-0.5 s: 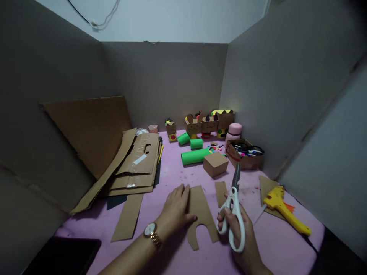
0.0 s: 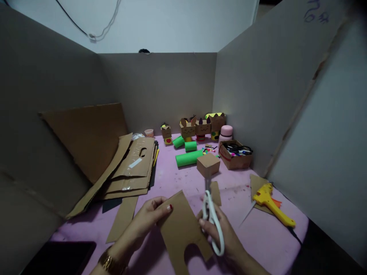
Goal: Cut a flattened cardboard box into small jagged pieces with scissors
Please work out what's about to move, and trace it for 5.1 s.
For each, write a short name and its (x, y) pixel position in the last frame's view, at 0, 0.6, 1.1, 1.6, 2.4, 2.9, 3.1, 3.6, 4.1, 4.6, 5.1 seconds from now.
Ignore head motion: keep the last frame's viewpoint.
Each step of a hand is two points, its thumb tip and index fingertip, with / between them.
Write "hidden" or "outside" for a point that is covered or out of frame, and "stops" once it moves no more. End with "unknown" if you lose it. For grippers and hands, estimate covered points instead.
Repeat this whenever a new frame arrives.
white-handled scissors: (211, 212) (219, 215) (232, 205) (217, 201) (195, 195) (214, 177) (211, 182) (206, 184) (204, 186) (198, 190) (199, 186)
cardboard piece with U-shaped notch: (182, 231) (176, 224) (176, 209) (176, 209) (167, 225) (184, 181) (184, 180) (183, 207) (184, 198) (178, 188) (147, 174)
small cardboard rectangle: (216, 193) (216, 193) (214, 186) (165, 178) (161, 178) stops
left hand: (173, 205)/(170, 209) (175, 208)/(173, 195) (212, 188)/(210, 187) (161, 172)/(161, 169) (170, 204)/(168, 209) (173, 192)/(176, 189) (176, 192)/(172, 192) (172, 194)/(166, 183) (181, 207)/(185, 195) (181, 206)/(180, 193) (155, 194)/(154, 192)
right hand: (199, 220)/(199, 204) (211, 217)/(210, 206) (222, 210)/(223, 202) unknown

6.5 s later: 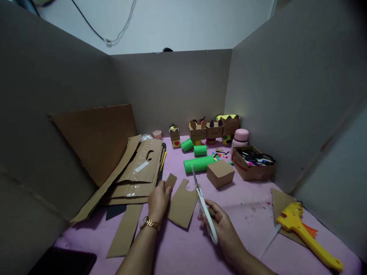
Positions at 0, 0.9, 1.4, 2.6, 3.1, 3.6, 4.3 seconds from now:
white-handled scissors: (204, 206) (203, 206) (206, 204) (241, 189) (240, 187) (212, 204) (201, 215)
small cardboard rectangle: (170, 182) (180, 188) (181, 183) (223, 158) (231, 175) (201, 208) (173, 195)
left hand: (172, 186)/(170, 186) (186, 199)/(182, 201) (186, 196)/(180, 193) (223, 166)/(219, 169) (220, 183)/(218, 183) (198, 210)/(200, 209) (177, 198)/(178, 195)
right hand: (201, 213)/(201, 201) (202, 221)/(197, 204) (201, 213)/(199, 201) (235, 186)/(230, 182) (227, 187)/(230, 180) (202, 213)/(202, 200) (197, 226)/(192, 209)

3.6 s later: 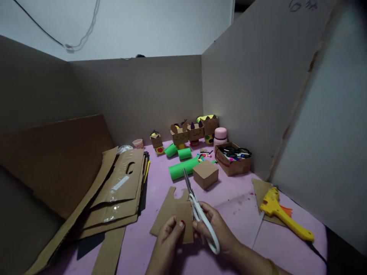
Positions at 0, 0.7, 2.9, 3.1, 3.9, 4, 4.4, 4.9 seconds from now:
white-handled scissors: (198, 211) (191, 226) (189, 259) stops
small cardboard rectangle: (183, 222) (161, 212) (153, 209) (154, 208) (161, 209) stops
small ear-shaped cardboard cutout: hidden hidden (183, 146) (170, 186) (168, 217) stops
left hand: (186, 221)/(188, 219) (162, 213)/(164, 209) (151, 210)/(151, 207) (154, 212)/(153, 204) (161, 215)/(165, 202) (162, 215)/(166, 203) (164, 215)/(167, 204) (163, 215)/(169, 207)
right hand: (189, 224)/(190, 209) (185, 241)/(180, 221) (182, 148)/(183, 151) (168, 182)/(174, 185) (164, 224)/(171, 222) (161, 229)/(168, 227) (163, 225)/(169, 230) (165, 220)/(170, 229)

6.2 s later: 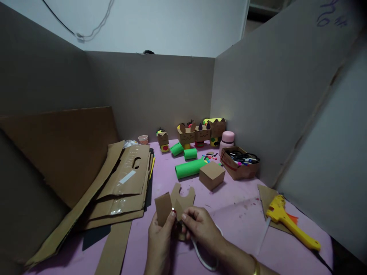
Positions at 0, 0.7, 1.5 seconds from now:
white-handled scissors: (200, 254) (200, 254) (205, 215)
left hand: (177, 210)/(174, 210) (159, 207)/(166, 212) (175, 215)/(176, 218)
right hand: (178, 213)/(181, 224) (197, 185)/(197, 188) (200, 236)/(198, 211)

